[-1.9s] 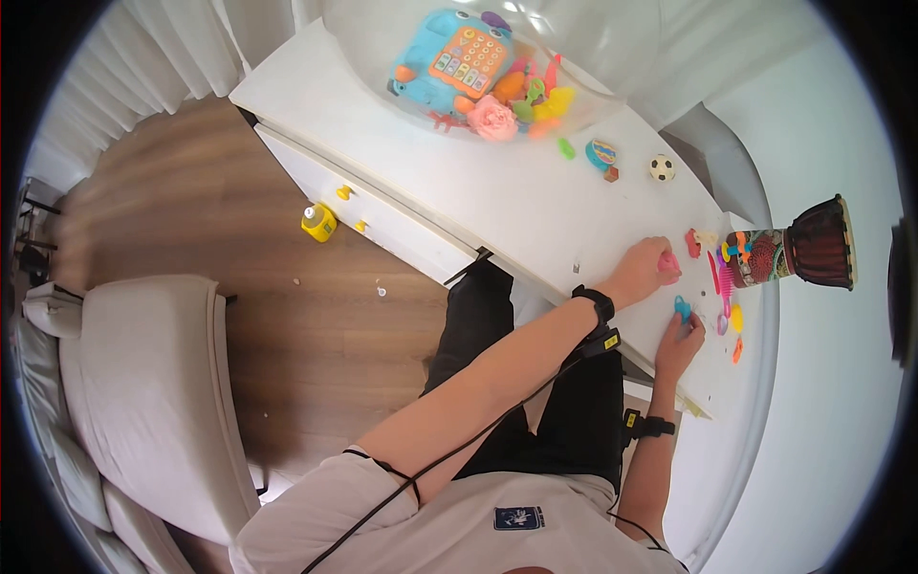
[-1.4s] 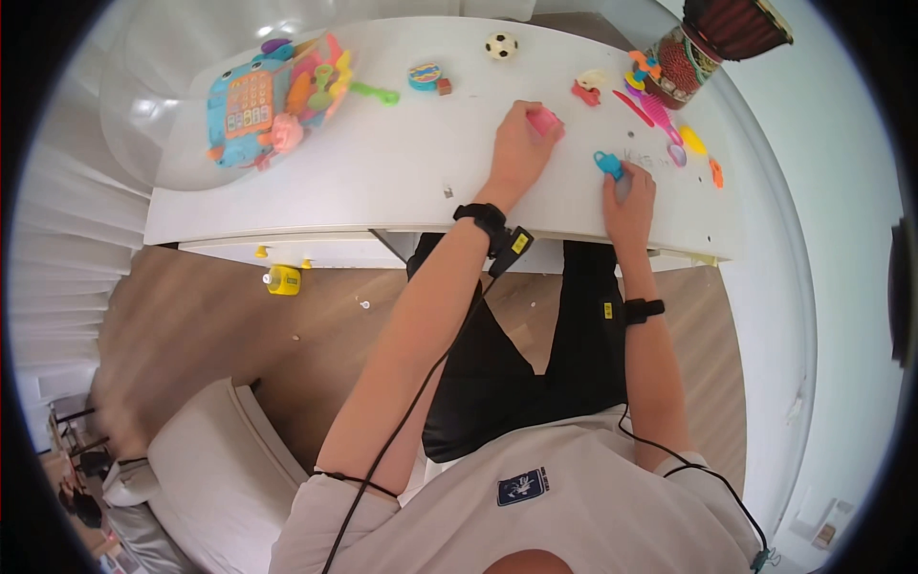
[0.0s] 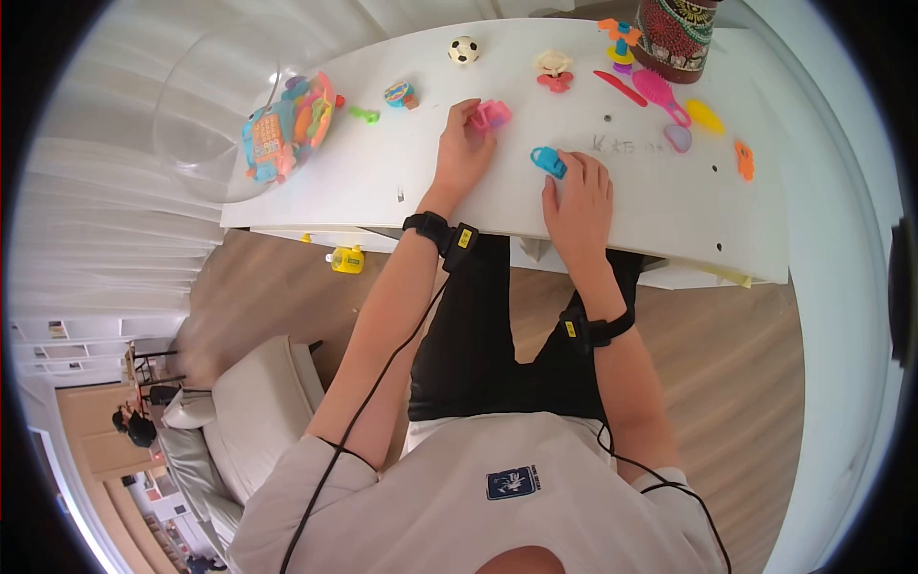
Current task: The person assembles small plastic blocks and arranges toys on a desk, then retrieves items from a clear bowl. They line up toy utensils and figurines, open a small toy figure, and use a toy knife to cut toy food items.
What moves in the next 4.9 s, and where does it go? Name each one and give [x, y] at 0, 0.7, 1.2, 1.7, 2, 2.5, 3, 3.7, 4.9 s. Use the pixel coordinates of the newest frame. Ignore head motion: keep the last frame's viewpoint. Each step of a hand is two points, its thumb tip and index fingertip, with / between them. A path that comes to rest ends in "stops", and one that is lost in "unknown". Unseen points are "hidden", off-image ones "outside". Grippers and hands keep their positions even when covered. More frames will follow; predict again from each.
right hand: [552, 183]/[563, 154] [501, 118]/[503, 101] [509, 121]/[510, 109] [509, 122]/[511, 115] [509, 102]/[513, 113] [511, 112]/[513, 121] [503, 123]/[515, 121] [502, 126]/[504, 100] [512, 127]/[508, 103]

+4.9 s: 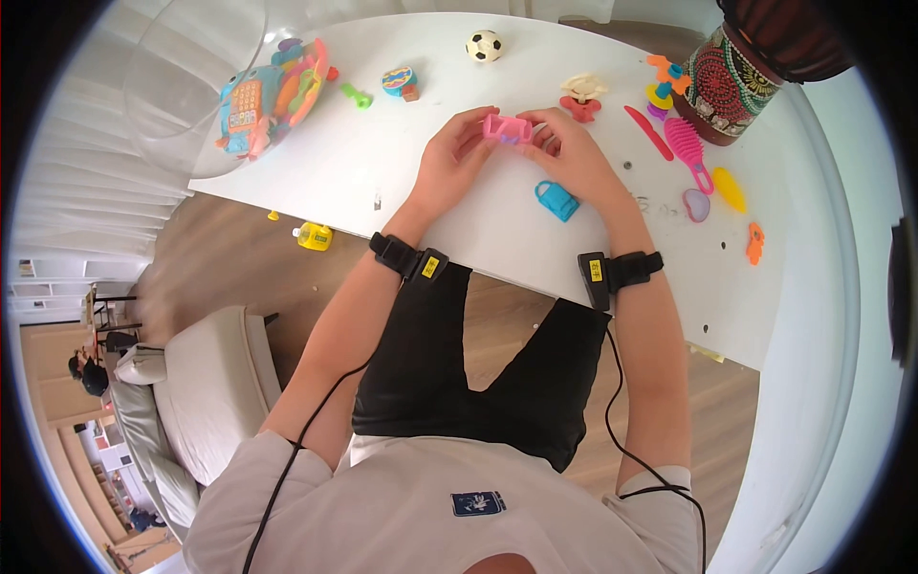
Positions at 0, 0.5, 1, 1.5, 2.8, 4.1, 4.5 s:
small pink plastic toy: [508, 131] [515, 130] [506, 127] [491, 121] [482, 116] stops
small blue toy handbag: [558, 201] [558, 201] [558, 201] [558, 201] [595, 161] [641, 151] [650, 156]
left hand: [493, 144]/[492, 112] [494, 146]/[495, 114] [495, 147]/[483, 125] [497, 143]/[483, 125] [484, 143]/[467, 116] stops
right hand: [521, 150]/[522, 121] [526, 152]/[528, 120] [524, 143]/[525, 117] [517, 155]/[537, 149] [583, 178]/[596, 152] [623, 163]/[651, 143] [645, 165]/[662, 155]

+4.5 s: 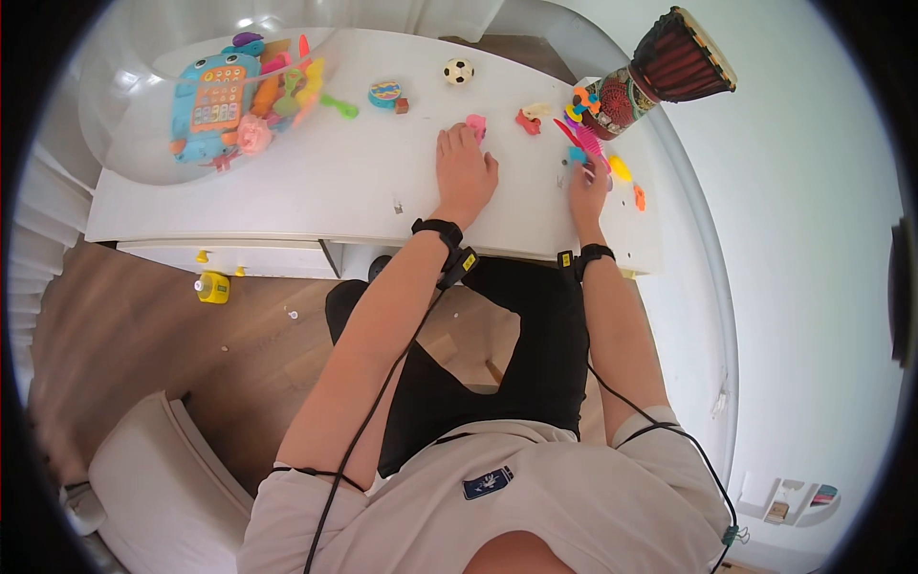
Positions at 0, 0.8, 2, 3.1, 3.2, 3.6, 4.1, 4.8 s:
small pink plastic toy: [476, 126] [479, 130] [487, 134] [485, 134] [487, 132] [483, 132] [486, 132] [513, 149]
small blue toy handbag: [577, 155] [576, 169] [563, 162] [565, 162] [562, 162] [562, 166] [561, 164] [549, 165]
left hand: [485, 156]/[471, 133] [484, 157]/[474, 133] [487, 148]/[467, 126] [477, 148]/[470, 126] [480, 149]/[472, 125] [477, 149]/[469, 127] [480, 150]/[472, 126] [502, 163]/[502, 130]
right hand: [579, 161]/[587, 154] [571, 172]/[584, 163] [560, 169]/[580, 156] [564, 168]/[574, 158] [563, 167]/[572, 155] [561, 170]/[572, 163] [560, 168]/[572, 159] [555, 179]/[564, 155]

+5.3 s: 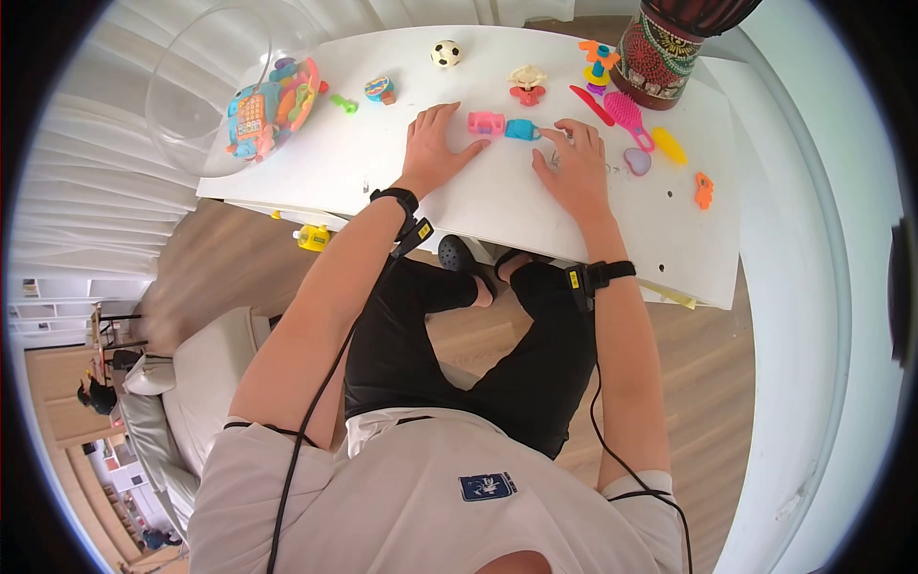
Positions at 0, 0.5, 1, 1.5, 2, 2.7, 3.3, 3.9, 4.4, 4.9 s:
left hand: [482, 144]/[459, 104] [480, 143]/[463, 116] [478, 144]/[466, 119] [479, 140]/[469, 114] [475, 142]/[470, 116] [475, 143]/[471, 117] [472, 142]/[468, 119] [477, 141]/[467, 112] [471, 145]/[466, 123] [469, 145]/[467, 123]

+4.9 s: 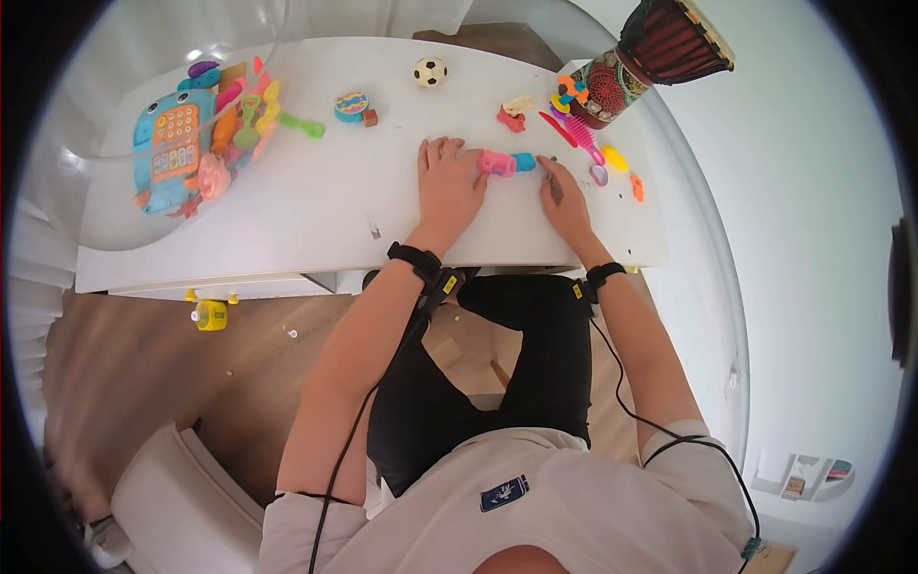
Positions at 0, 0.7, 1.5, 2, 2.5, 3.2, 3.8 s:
left hand: [482, 175]/[479, 151] [487, 176]/[474, 145] [410, 515]/[402, 514] [460, 513]/[453, 513] [430, 529]/[426, 528] [421, 535]/[419, 537] [409, 551]/[408, 553]

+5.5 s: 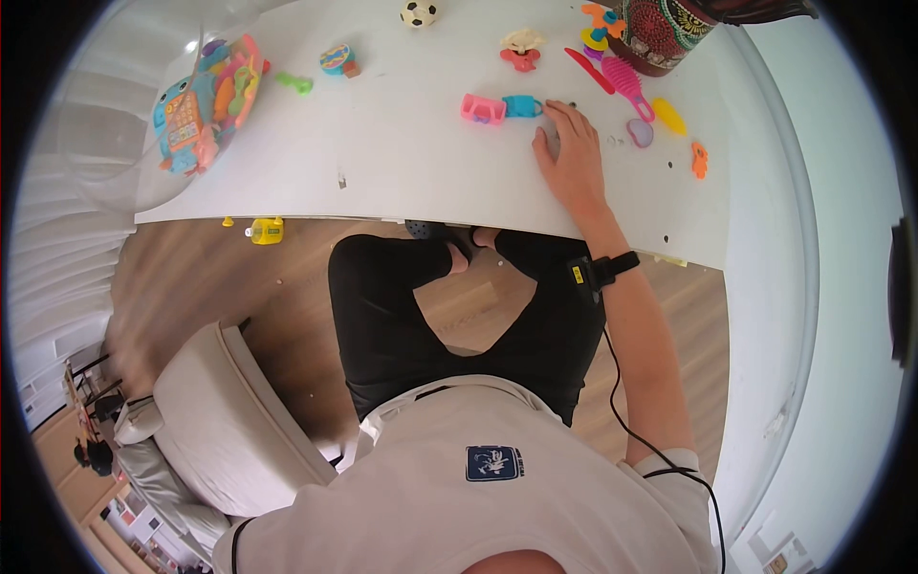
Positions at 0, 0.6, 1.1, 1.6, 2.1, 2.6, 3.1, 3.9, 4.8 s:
small pink plastic toy: [483, 109] [483, 109] [483, 109] [470, 105] [472, 105] [458, 107] [455, 99] [470, 109] [464, 102]
left hand: [337, 468]/[335, 473] [325, 467]/[321, 473] [422, 157]/[409, 134] [462, 125]/[463, 91] [464, 124]/[459, 88] [464, 124]/[446, 81] [457, 117]/[445, 86] [472, 128]/[463, 88] [461, 116]/[449, 88]

